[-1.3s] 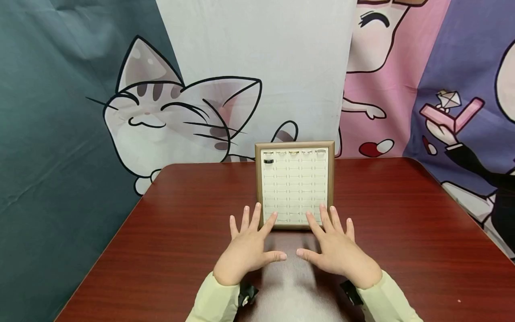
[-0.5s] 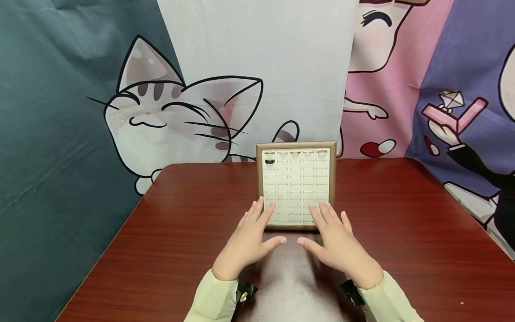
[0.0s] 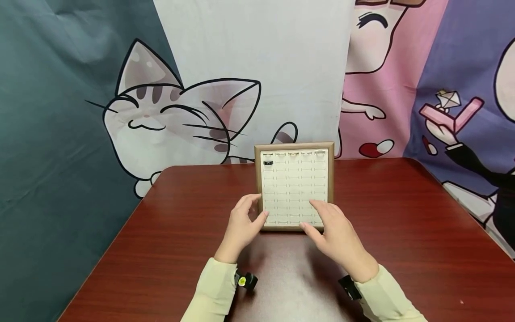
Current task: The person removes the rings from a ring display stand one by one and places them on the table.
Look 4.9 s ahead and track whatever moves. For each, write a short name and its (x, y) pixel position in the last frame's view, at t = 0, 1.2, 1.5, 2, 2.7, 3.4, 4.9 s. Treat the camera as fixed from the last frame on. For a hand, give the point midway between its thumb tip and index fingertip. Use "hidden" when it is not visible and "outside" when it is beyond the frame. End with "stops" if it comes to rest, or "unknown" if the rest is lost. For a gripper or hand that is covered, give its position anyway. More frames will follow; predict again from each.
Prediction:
left hand: (264, 203) (264, 188) stops
right hand: (306, 214) (303, 212) (297, 205) (286, 193) (275, 173) (268, 157) (268, 158)

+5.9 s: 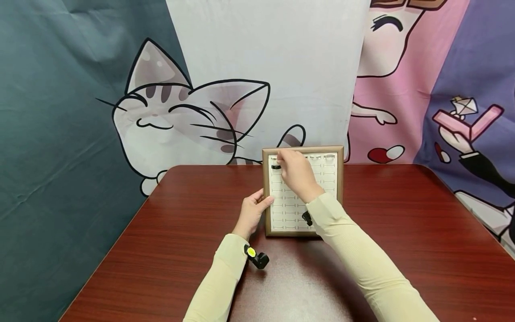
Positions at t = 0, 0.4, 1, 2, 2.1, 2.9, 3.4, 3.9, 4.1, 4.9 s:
thin metal ring: (277, 160) (282, 161) (318, 172) (357, 192) (360, 195) (363, 225) (364, 228) (364, 227) (364, 227) hidden
right hand: (279, 161) (284, 160) (321, 175) (361, 195) (363, 199) (367, 227) (367, 232) (368, 234) (368, 233) (341, 183)

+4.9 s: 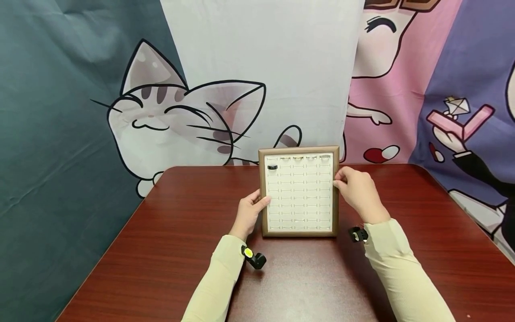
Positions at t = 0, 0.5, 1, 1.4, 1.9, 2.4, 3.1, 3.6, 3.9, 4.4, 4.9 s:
right hand: (336, 183) (307, 166) (290, 160) stops

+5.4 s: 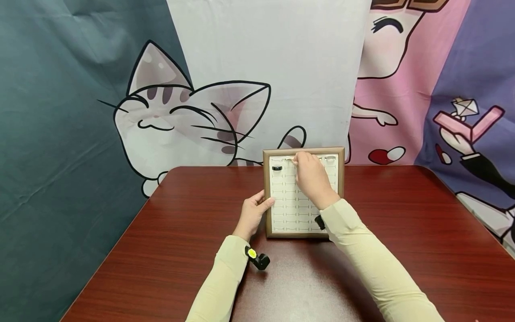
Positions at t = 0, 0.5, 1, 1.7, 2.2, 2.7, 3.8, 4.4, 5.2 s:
gold band ring: (291, 161) (294, 162) (302, 163) (345, 172) (368, 198) (380, 219) (378, 229) hidden hidden
right hand: (295, 164) (296, 166) (304, 167) (350, 175) (371, 201) (384, 224) (386, 233) unknown

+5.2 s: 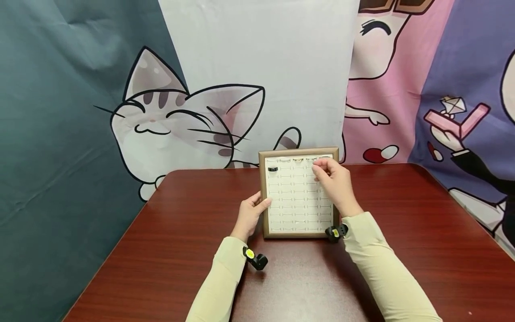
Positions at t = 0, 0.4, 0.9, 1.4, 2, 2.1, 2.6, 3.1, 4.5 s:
gold decorated ring: (299, 160) (299, 160) (297, 161) (297, 161) (298, 161) (298, 162) (306, 165) (323, 182) (363, 233)
right hand: (314, 165) (300, 160) (299, 162) (301, 163) (303, 163) (303, 163) (308, 167) (328, 185) (366, 240)

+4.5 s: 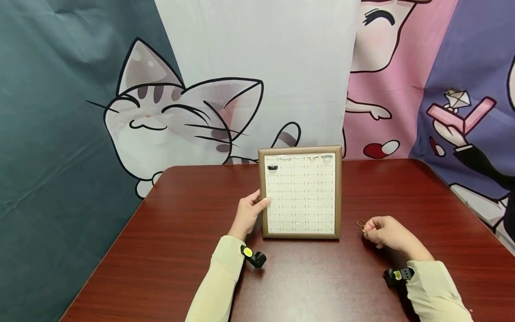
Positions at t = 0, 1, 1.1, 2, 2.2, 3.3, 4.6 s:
right hand: (367, 238) (367, 244) (368, 244) (346, 182) (335, 174) (314, 159) (316, 160)

